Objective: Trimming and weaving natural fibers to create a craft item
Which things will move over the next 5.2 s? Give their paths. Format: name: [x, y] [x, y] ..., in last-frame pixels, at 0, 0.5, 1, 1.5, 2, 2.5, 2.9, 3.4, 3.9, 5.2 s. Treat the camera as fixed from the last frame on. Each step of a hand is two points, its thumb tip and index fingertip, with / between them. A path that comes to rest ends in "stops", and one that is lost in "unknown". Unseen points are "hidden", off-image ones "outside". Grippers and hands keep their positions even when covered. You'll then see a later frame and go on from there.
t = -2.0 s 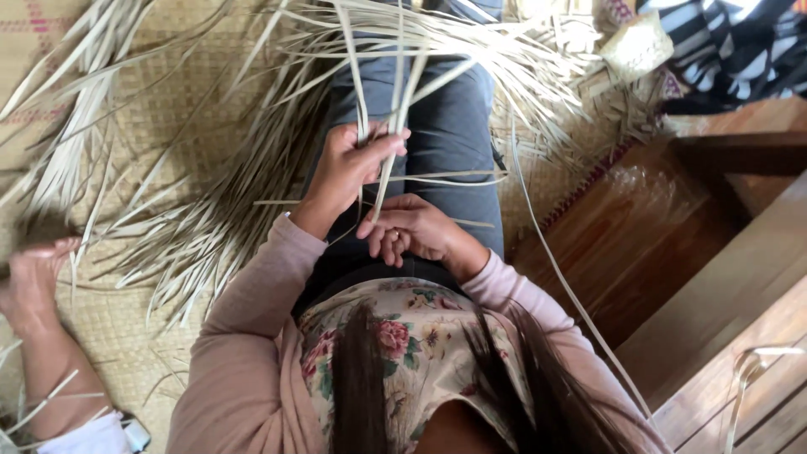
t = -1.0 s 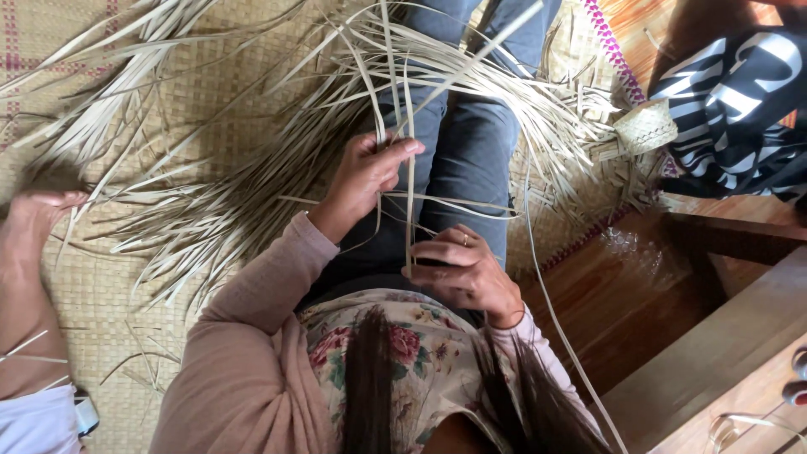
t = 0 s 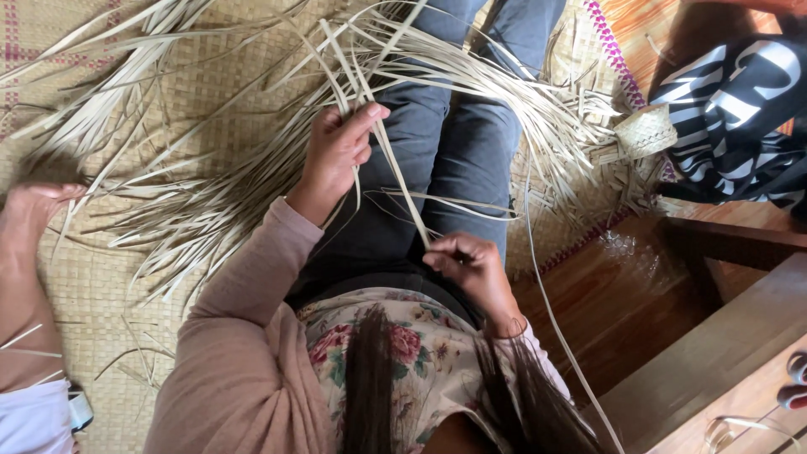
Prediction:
small bunch of pale fiber strips: [359, 98] [354, 137] [429, 229] [374, 176] [267, 48] [288, 84] [301, 119] [345, 21] [435, 176] [431, 184]
single thin fiber strip: [403, 189] [479, 187] [513, 210] [453, 223] [460, 214] hidden hidden hidden hidden hidden
left hand: [378, 111]/[385, 115] [402, 173]/[399, 150] [422, 240]/[412, 245] [383, 202]/[376, 206] [286, 63]/[279, 50] [293, 88]/[286, 85] [265, 111]/[261, 128] [368, 33]/outside [430, 184]/[417, 164] [390, 205]/[385, 211]
right hand: [427, 262]/[429, 249] [458, 226]/[451, 228] [486, 220]/[485, 214] [523, 222]/[538, 220] [552, 214]/[553, 184] [465, 124]/[433, 110] [491, 107]/[482, 92] [439, 212]/[440, 233] [454, 152]/[428, 168] [528, 155]/[521, 138]

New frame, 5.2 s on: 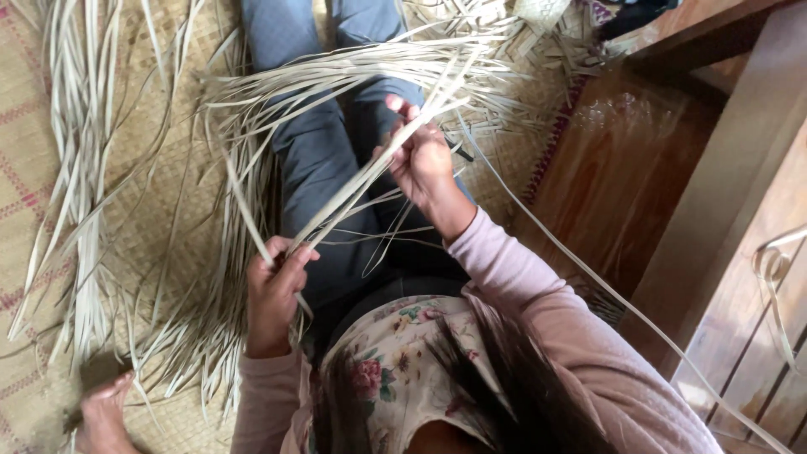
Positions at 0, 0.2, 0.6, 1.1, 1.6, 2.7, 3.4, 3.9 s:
small bunch of pale fiber strips: [334, 208] [337, 209] [288, 228] [254, 214] [51, 253] [136, 203] [187, 191] [263, 197]
left hand: [307, 251]/[310, 257] [296, 252]/[295, 258] [305, 256]/[289, 259] [246, 245]/[248, 254] [73, 273]/[90, 258] [146, 219]/[174, 215] [208, 208]/[208, 209] [290, 215]/[293, 223]
right hand: [410, 116]/[393, 106] [444, 99]/[426, 87] [516, 118]/[503, 121] [488, 147]/[507, 118] [389, 267]/[345, 194] [309, 103]/[307, 97] [280, 212]/[270, 212] [330, 172]/[319, 178]

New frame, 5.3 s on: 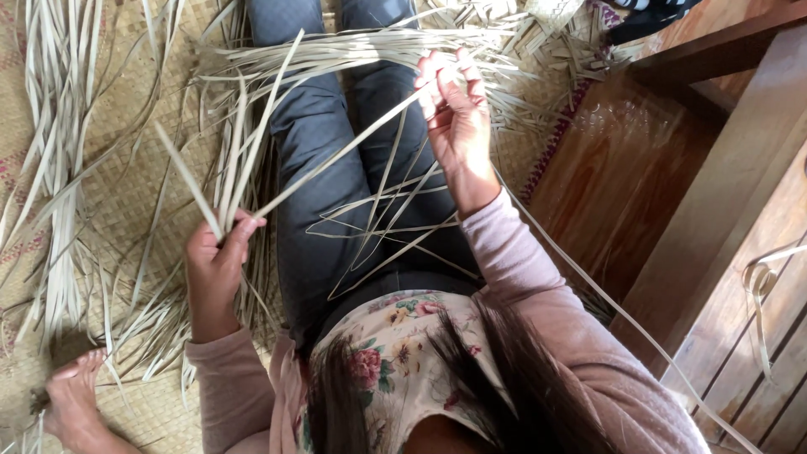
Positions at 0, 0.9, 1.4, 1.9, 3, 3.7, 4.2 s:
small bunch of pale fiber strips: [237, 202] [315, 177] [322, 191] [318, 172] [298, 175] [357, 195] [317, 195]
left hand: [249, 223]/[251, 219] [337, 192]/[330, 195] [337, 220]/[343, 220] [334, 198]/[342, 199] [323, 211]/[329, 214] [356, 213]/[360, 223] [322, 233]/[329, 238]
right hand: [451, 76]/[462, 52] [335, 184]/[336, 181] [444, 128]/[415, 130] [354, 190]/[351, 186] [480, 104]/[479, 91] [366, 202]/[361, 193] [479, 93]/[472, 96]

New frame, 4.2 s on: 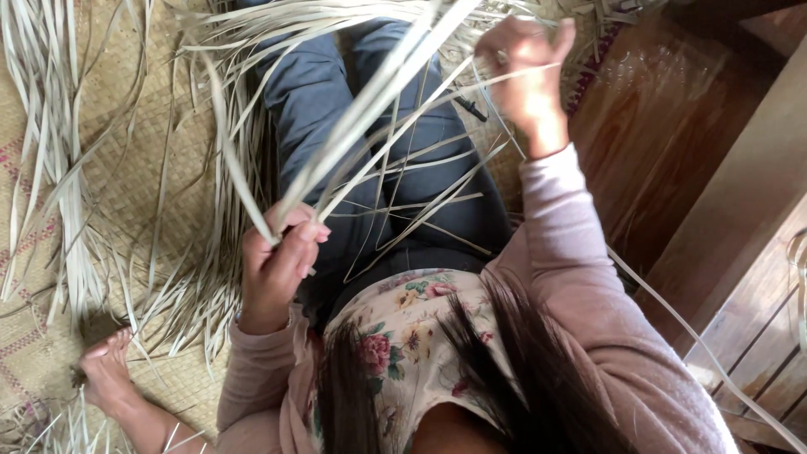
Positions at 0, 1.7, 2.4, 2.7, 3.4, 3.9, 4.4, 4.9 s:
small bunch of pale fiber strips: [309, 183] [327, 181] [304, 162] [266, 155] [277, 182] [267, 183] [241, 150] [325, 139]
single flat fiber strip: hidden hidden [449, 124] [432, 134] [390, 157] [207, 288] stops
left hand: [313, 227]/[322, 231] [356, 193]/[349, 186] [316, 188]/[311, 195] [296, 191]/[289, 200] [313, 207]/[307, 201] [292, 192]/[280, 191] [220, 170]/[273, 173] [299, 164]/[326, 168]
right hand: [482, 49]/[474, 53] [360, 172]/[336, 163] [336, 212]/[316, 175] [308, 219]/[276, 161] [457, 121]/[441, 133] [432, 227]/[386, 126] [390, 331]/[383, 336] [440, 192]/[452, 188]

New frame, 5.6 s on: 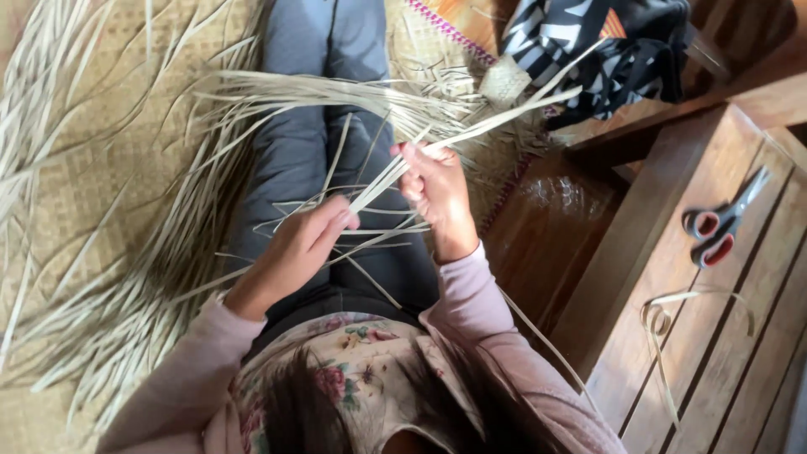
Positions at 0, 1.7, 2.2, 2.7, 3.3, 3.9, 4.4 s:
small bunch of pale fiber strips: [385, 180] [269, 148] [274, 160] [234, 93] [175, 126] [307, 143] [323, 140]
right hand: [406, 145]/[399, 151] [269, 159]/[259, 164] [293, 183]/[280, 192] [312, 187]/[308, 201] [271, 256]/[273, 250] [317, 116]/[305, 115] [402, 88]/[398, 82]

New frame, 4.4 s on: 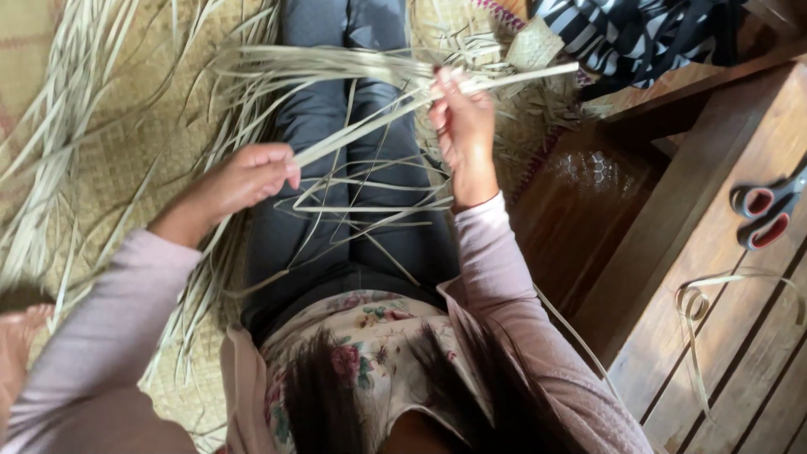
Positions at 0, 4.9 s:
right hand: [446, 75]/[441, 67] [324, 84]/[263, 52]

